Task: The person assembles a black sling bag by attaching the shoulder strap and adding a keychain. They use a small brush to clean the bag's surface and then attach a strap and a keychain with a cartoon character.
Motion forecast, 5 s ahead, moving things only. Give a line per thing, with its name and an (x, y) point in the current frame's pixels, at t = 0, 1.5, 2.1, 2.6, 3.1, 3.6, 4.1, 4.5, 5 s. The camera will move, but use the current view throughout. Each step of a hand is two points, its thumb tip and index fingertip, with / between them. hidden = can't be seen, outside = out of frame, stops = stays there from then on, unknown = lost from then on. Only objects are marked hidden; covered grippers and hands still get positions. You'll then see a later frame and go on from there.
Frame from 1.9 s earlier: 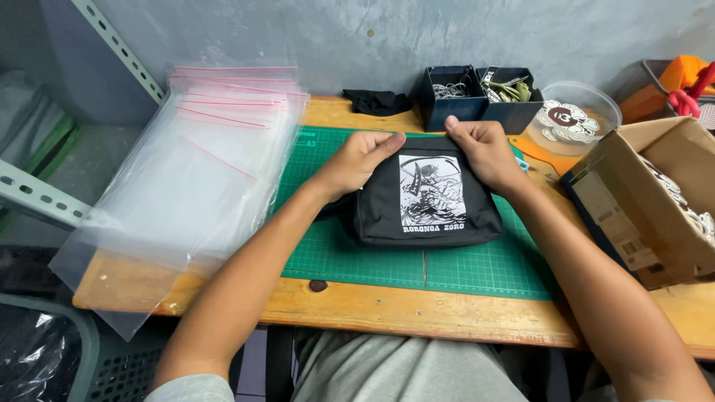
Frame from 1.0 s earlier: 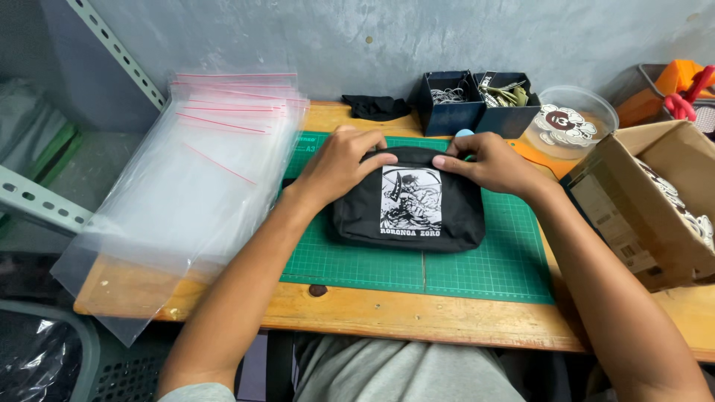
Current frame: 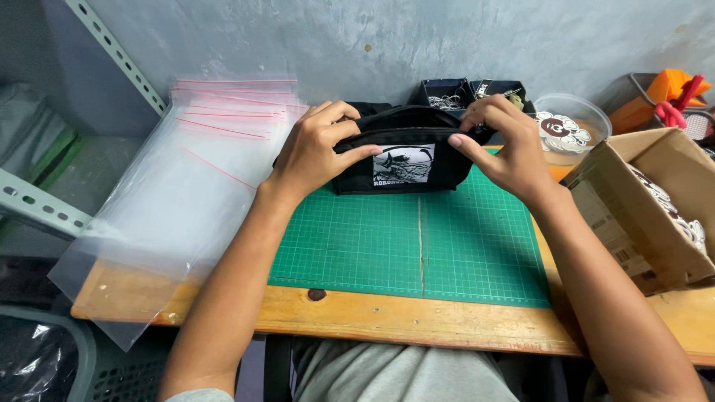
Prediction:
black sling bag with white print: (402, 156) (406, 174) (404, 203) (409, 189) stops
silver ball chain: hidden hidden hidden hidden hidden (487, 34) (488, 133) (441, 148) (441, 148)
left hand: (377, 147)/(353, 141) (369, 125)/(352, 141) (365, 150)/(349, 171) (392, 134)/(391, 131) (436, 63)/(450, 64) (480, 39)/(476, 49) (458, 154)/(457, 153) (499, 126)/(496, 127) (497, 74)/(502, 82)
right hand: (452, 136)/(463, 129) (451, 135)/(462, 144) (447, 157)/(451, 175) (463, 118)/(465, 110) (500, 58)/(496, 73) (500, 29)/(498, 34) (529, 123)/(530, 124) (535, 125)/(532, 109) (534, 78)/(531, 80)

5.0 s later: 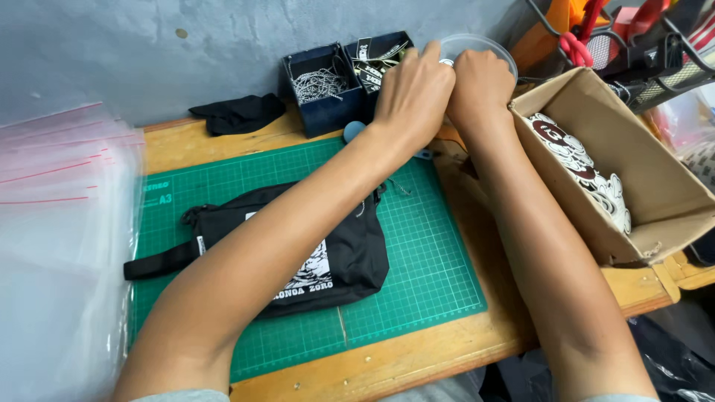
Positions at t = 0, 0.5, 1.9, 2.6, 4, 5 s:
black sling bag with white print: (302, 252) (302, 252) (302, 252) (354, 277) (323, 251) (332, 251)
silver ball chain: (374, 185) (374, 185) (374, 185) (374, 185) hidden (435, 218)
cartoon skull tag: hidden hidden (459, 104) (418, 199) (468, 219) (468, 219)
left hand: (426, 85)/(432, 92) (443, 58)/(435, 52) (445, 179)/(443, 178) (412, 280)/(417, 235) (384, 275)/(382, 237) (380, 270)/(400, 244)
right hand: (468, 80)/(466, 81) (463, 47)/(478, 40) (468, 122)/(480, 112) (429, 199)/(428, 171) (398, 247)/(401, 248) (396, 254)/(411, 253)

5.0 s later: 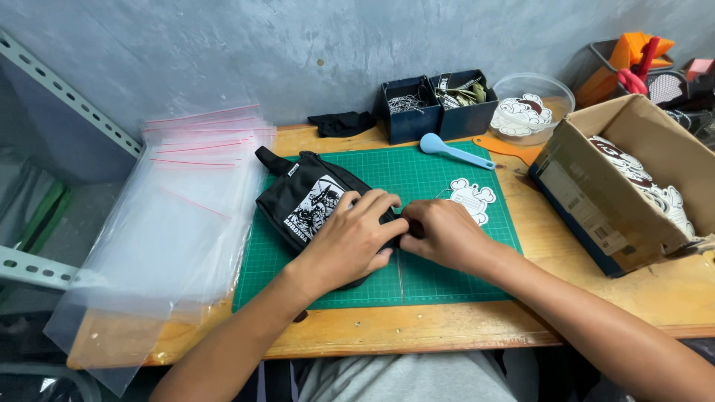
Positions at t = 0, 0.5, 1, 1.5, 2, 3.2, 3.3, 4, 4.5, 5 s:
black sling bag with white print: (322, 213) (320, 211) (320, 210) (309, 209) (306, 210) (305, 214) (307, 213) stops
silver ball chain: (436, 198) (437, 198) hidden hidden hidden (390, 203) (392, 202) hidden hidden hidden
left hand: (385, 250)/(403, 225) (379, 238)/(391, 237) (387, 248)/(386, 245) (386, 226)/(382, 215) (383, 228)/(379, 221) (382, 227)/(376, 224) (384, 228)/(377, 225) stops
right hand: (402, 237)/(417, 236) (397, 239)/(405, 240) (404, 224)/(404, 222) (398, 220)/(397, 219) (393, 220)/(388, 221) (413, 203)/(395, 183) (412, 203)/(400, 191) (405, 218)/(398, 218) (407, 223)/(401, 225) (401, 225)/(391, 222)

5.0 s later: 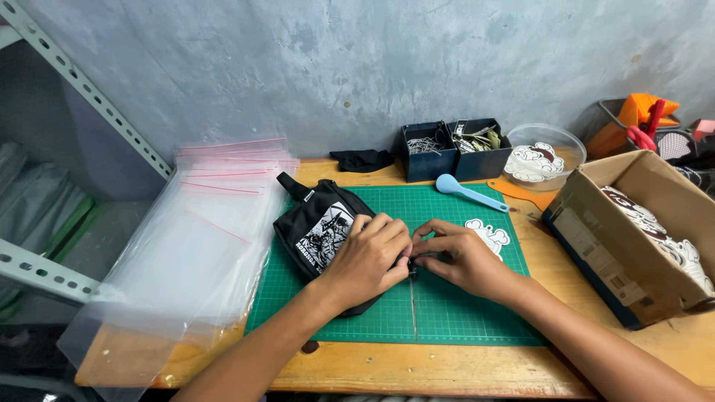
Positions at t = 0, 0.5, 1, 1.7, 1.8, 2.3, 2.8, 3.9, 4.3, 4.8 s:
left hand: (405, 261)/(401, 257) (402, 261)/(402, 257) (399, 260)/(398, 254) (393, 273)/(393, 262) (392, 272)/(391, 266) (393, 265)/(390, 263) (396, 260)/(391, 254) (401, 259)/(396, 258) stops
right hand: (419, 259)/(409, 256) (416, 252)/(415, 253) (408, 259)/(406, 255) (406, 264)/(408, 264) (409, 261)/(409, 263) (404, 271)/(403, 267) (408, 254)/(405, 253) (416, 247)/(411, 243) (415, 248)/(409, 219) (413, 250)/(408, 224)

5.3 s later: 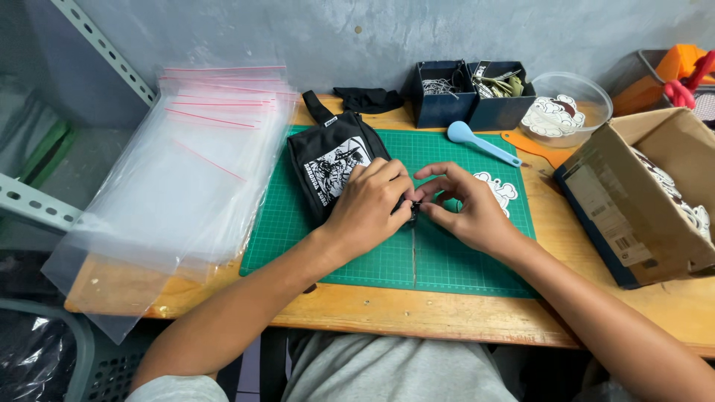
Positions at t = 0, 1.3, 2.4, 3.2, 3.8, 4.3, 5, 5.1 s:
silver ball chain: (417, 201) (431, 196) (440, 191) (438, 188) (435, 180) stops
cartoon skull tag: (495, 193) (495, 193) (495, 193) (495, 193) (487, 206) (469, 195) (455, 199) (451, 199)
left hand: (407, 205)/(403, 204) (421, 189)/(420, 188) (438, 190)/(435, 183) (438, 195)/(443, 193) (431, 191)/(434, 183) (431, 192)/(435, 181) (425, 189)/(427, 185) (426, 189)/(428, 185)
right hand: (422, 206)/(418, 174) (441, 198)/(434, 190) (435, 198)/(435, 187) (441, 187)/(443, 186) (481, 208)/(479, 163) (454, 186)/(456, 168) (446, 190)/(448, 168) (441, 189)/(442, 175)

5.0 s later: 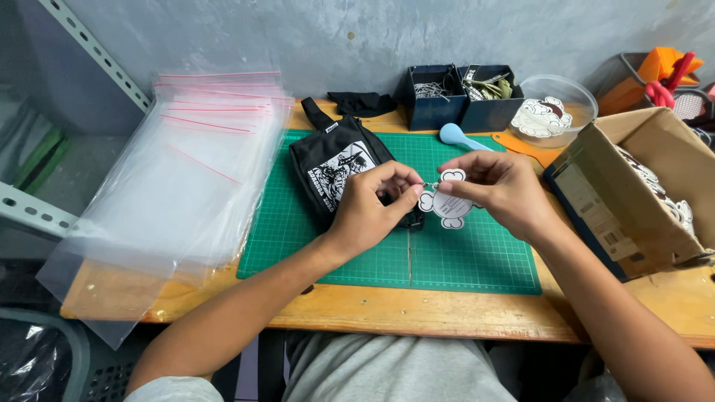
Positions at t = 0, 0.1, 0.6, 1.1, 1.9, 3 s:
silver ball chain: (427, 185) (427, 185) (425, 185) (411, 179) (415, 176) (420, 185)
cartoon skull tag: (449, 200) (445, 200) (442, 201) (424, 187) (428, 178) (430, 223)
left hand: (419, 190)/(422, 186) (420, 190)/(423, 186) (418, 190)/(418, 188) (410, 181)/(407, 181) (414, 172)/(416, 172) (418, 180)/(418, 176)
right hand: (440, 192)/(441, 169) (436, 190)/(436, 177) (436, 185)/(431, 175) (434, 198)/(415, 174) (427, 206)/(427, 154) (426, 197)/(426, 193)

